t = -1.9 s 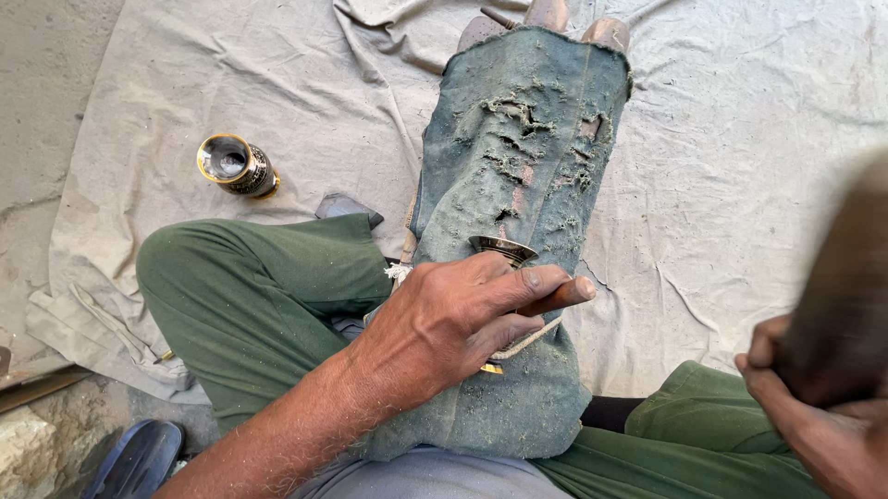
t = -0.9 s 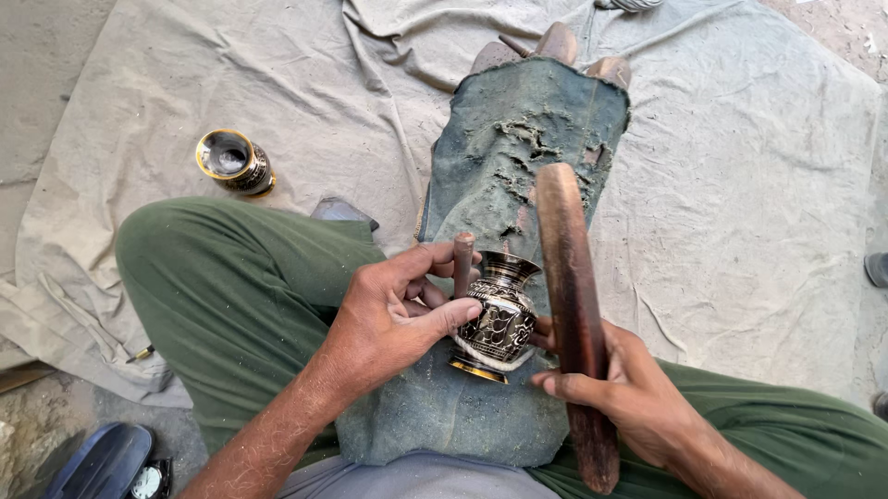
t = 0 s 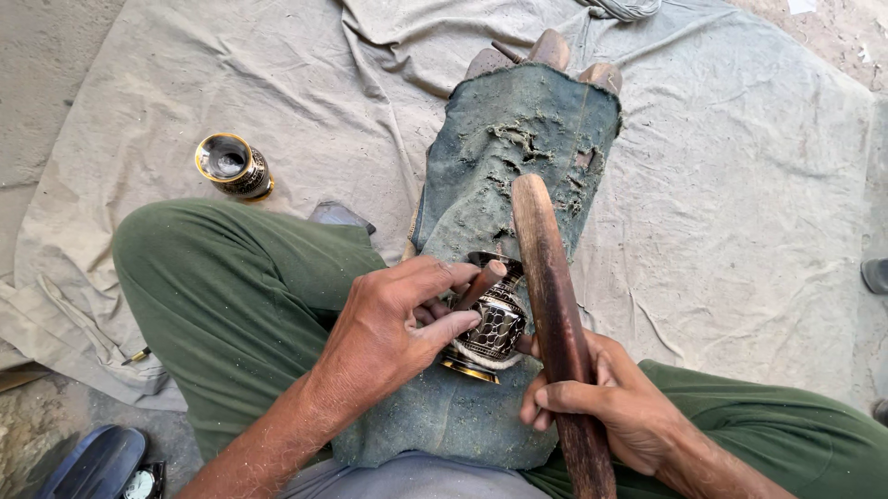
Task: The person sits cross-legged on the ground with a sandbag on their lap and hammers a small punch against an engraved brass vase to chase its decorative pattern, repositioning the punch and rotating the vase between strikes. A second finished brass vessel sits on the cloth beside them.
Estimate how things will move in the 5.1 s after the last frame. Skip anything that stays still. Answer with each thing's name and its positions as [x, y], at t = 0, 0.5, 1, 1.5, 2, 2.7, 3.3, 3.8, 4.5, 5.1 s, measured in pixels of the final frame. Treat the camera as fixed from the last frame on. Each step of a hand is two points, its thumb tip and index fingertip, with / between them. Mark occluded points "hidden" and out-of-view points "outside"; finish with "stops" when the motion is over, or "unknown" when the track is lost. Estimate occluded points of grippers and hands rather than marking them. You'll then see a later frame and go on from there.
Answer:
small rusty metal punch: [479, 287] [524, 289] [524, 294] [528, 294] [537, 298] [549, 296] [543, 290] [537, 288] [547, 298] [543, 305]
dark wooden mallet stick: [561, 337] [774, 308] [717, 269] [808, 231] [756, 274] [821, 348] [704, 299] [702, 271] [665, 288] [672, 310]
left hand: [474, 327]/[473, 276] [524, 328]/[530, 268] [521, 324]/[520, 269] [521, 326]/[528, 271] [522, 331]/[533, 271] [530, 336]/[548, 269] [531, 330]/[545, 267] [529, 329]/[539, 265] [530, 337]/[545, 277] [531, 341]/[552, 273]
right hand: [545, 391]/[529, 345] [717, 379]/[732, 307] [744, 334]/[753, 278] [745, 343]/[744, 285] [728, 358]/[735, 307] [753, 361]/[786, 322] [757, 355]/[747, 302] [727, 334]/[740, 285] [739, 353]/[735, 304] [720, 355]/[729, 310]

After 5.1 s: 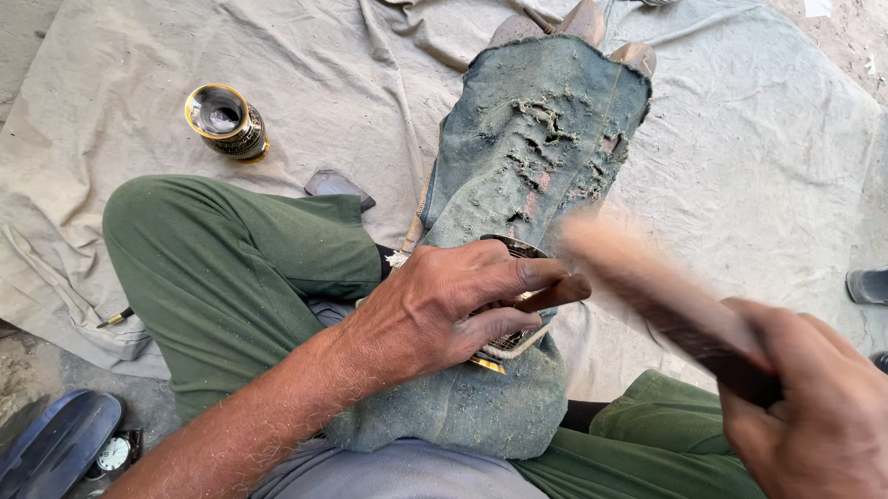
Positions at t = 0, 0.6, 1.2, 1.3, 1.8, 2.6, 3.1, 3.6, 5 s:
small rusty metal punch: [552, 295] [540, 284] [549, 293] [552, 292] [559, 294] [562, 305] [540, 267] [552, 271] [562, 274]
dark wooden mallet stick: [676, 308] [798, 317] [704, 334] [710, 334] [676, 327] [683, 317] [764, 292] [747, 237] [728, 228]
left hand: [536, 331]/[565, 263] [535, 322]/[560, 259] [532, 327]/[559, 265] [531, 328]/[561, 264] [539, 330]/[580, 268] [534, 332]/[580, 280] [528, 317]/[559, 244] [532, 313]/[552, 246] [547, 317]/[565, 248]
right hand: [720, 356]/[734, 312] [693, 387]/[734, 346] [688, 403]/[738, 314] [682, 408]/[724, 322] [665, 410]/[709, 315] [656, 399]/[722, 308] [686, 396]/[726, 313] [702, 352]/[741, 258] [681, 346]/[723, 254]

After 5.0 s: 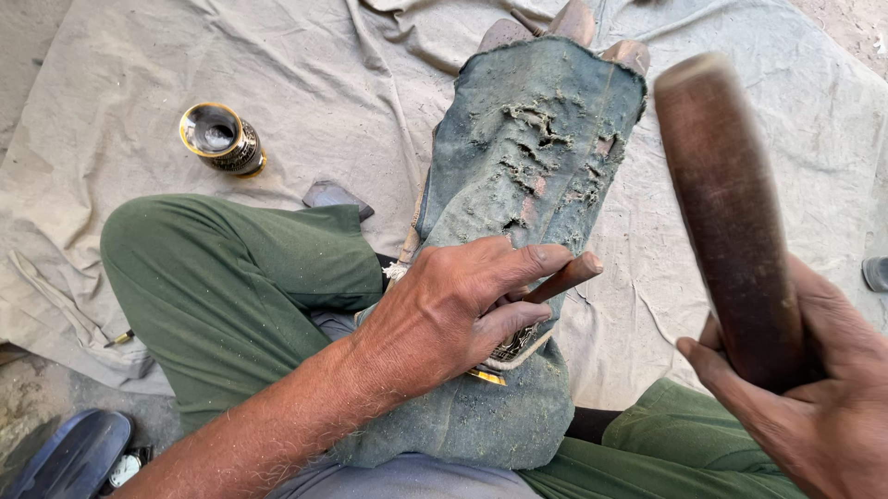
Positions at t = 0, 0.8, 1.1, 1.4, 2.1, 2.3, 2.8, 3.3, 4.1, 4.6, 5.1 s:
small rusty metal punch: [562, 280] [565, 281] [568, 284] [569, 280] [570, 279] [566, 283] [493, 279] [501, 284] [534, 281] [540, 292] [538, 251]
dark wooden mallet stick: [733, 226] [735, 242] [704, 292] [795, 278] [874, 315] [868, 280] [699, 271] [668, 256] [860, 295] [760, 267] [816, 352]
left hand: [548, 324]/[564, 254] [550, 321]/[570, 249] [549, 323]/[570, 260] [548, 321]/[577, 250] [552, 324]/[579, 251] [549, 322]/[574, 256] [519, 313]/[503, 261] [519, 316]/[512, 268] [535, 329]/[548, 257] [543, 320]/[560, 269] [532, 302]/[549, 228]
right hand: [689, 348]/[729, 252] [693, 344]/[729, 267] [713, 362]/[731, 283] [732, 378]/[762, 337] [756, 377]/[793, 382] [754, 382]/[778, 364] [745, 334]/[758, 253] [774, 315]/[751, 225] [763, 335]/[789, 295] [751, 361]/[776, 294] [738, 357]/[770, 284]

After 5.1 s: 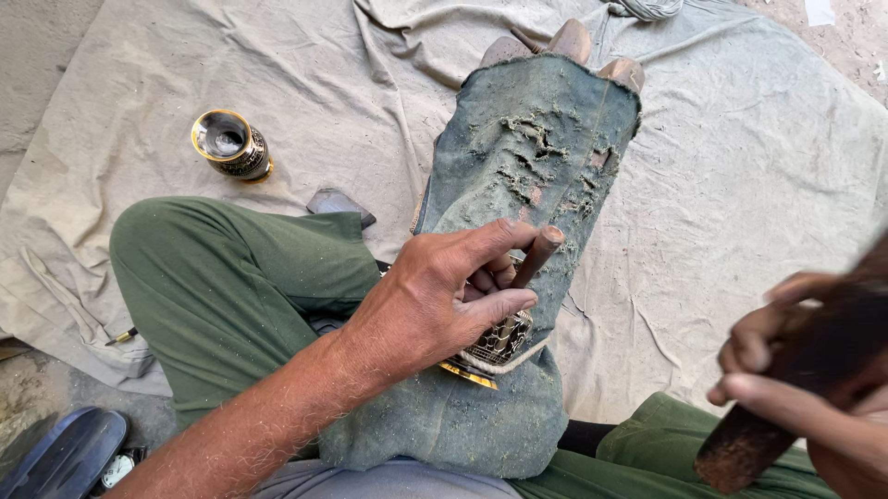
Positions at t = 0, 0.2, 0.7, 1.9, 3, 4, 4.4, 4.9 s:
small rusty metal punch: [534, 259] [559, 272] [564, 276] [569, 279] [560, 259] [585, 285] [586, 289] [555, 256]
dark wooden mallet stick: [812, 367] [833, 253] [828, 264] [755, 294] [791, 265] [836, 327] outside [779, 278]
left hand: [527, 309]/[544, 236] [541, 317]/[572, 245] [544, 317]/[568, 243] [549, 322]/[580, 249] [546, 305]/[577, 232] [553, 327]/[606, 255] [552, 332]/[616, 264] [539, 306]/[567, 232]
right hand: [734, 371]/[766, 299] [749, 373]/[771, 318] [764, 370]/[785, 314] [764, 369]/[774, 308] [778, 358]/[810, 313] [816, 402]/[833, 366] [809, 402]/[851, 363] [827, 357]/[850, 307]

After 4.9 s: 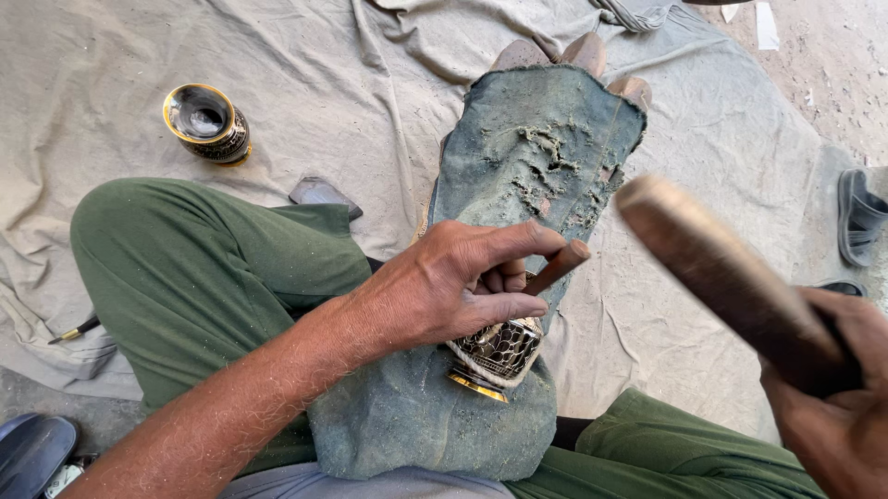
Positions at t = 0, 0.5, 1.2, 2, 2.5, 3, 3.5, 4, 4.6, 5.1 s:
small rusty metal punch: [556, 268] [562, 273] [561, 271] [560, 275] [559, 276] [554, 286] [576, 279] [567, 280] [540, 271] [483, 298]
dark wooden mallet stick: [738, 288] [713, 296] [821, 235] [712, 286] [743, 270] [711, 284] [747, 285] [725, 290] [680, 281] [563, 348]
left hand: [538, 316]/[570, 245] [542, 321]/[576, 247] [541, 322]/[581, 250] [543, 318]/[577, 252] [542, 322]/[582, 254] [541, 330]/[585, 271] [557, 321]/[584, 261] [544, 326]/[595, 261] [530, 314]/[559, 256] [473, 338]/[479, 278]
right hand: [774, 361]/[796, 318] [789, 372]/[780, 310] [777, 367]/[771, 306] [770, 354]/[772, 300] [778, 345]/[798, 317] [763, 353]/[786, 324] [706, 381]/[749, 318] [698, 375]/[725, 330] [660, 382]/[688, 332] [538, 388]/[527, 323]

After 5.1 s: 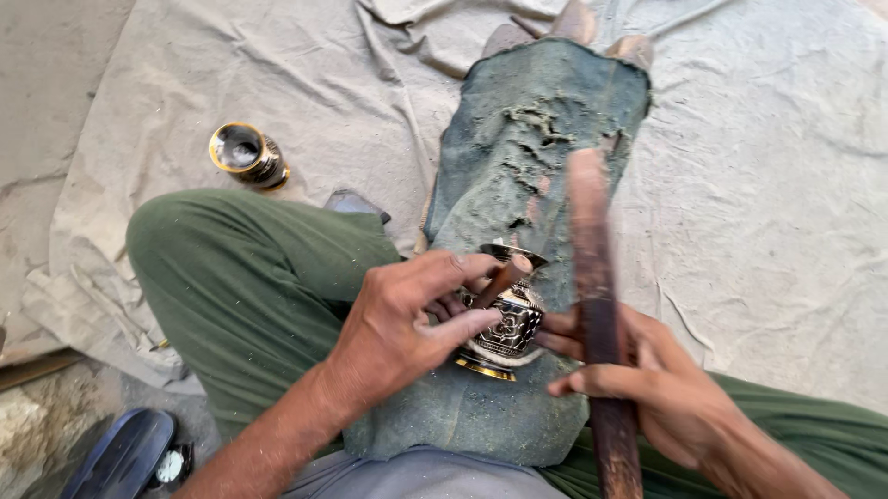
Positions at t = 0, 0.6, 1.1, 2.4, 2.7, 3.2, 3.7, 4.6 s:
small rusty metal punch: [499, 283] [526, 271] [551, 273] [595, 313] [599, 310] [604, 316] [599, 308] [597, 304]
dark wooden mallet stick: [601, 333] [689, 313] [831, 301] [761, 387] [873, 361] [770, 390] [847, 369] outside
left hand: [493, 323]/[493, 264] [524, 319]/[539, 248] [546, 322]/[565, 250] [562, 333]/[611, 290] [569, 334]/[620, 284] [570, 340]/[627, 294] [567, 339]/[632, 282] [561, 337]/[617, 275]
right hand: [574, 374]/[564, 310] [641, 363]/[666, 293] [717, 384]/[768, 319] [742, 421]/[781, 386] [754, 424]/[791, 390] [761, 420]/[796, 389] [770, 422]/[803, 390] [808, 412]/[857, 399]

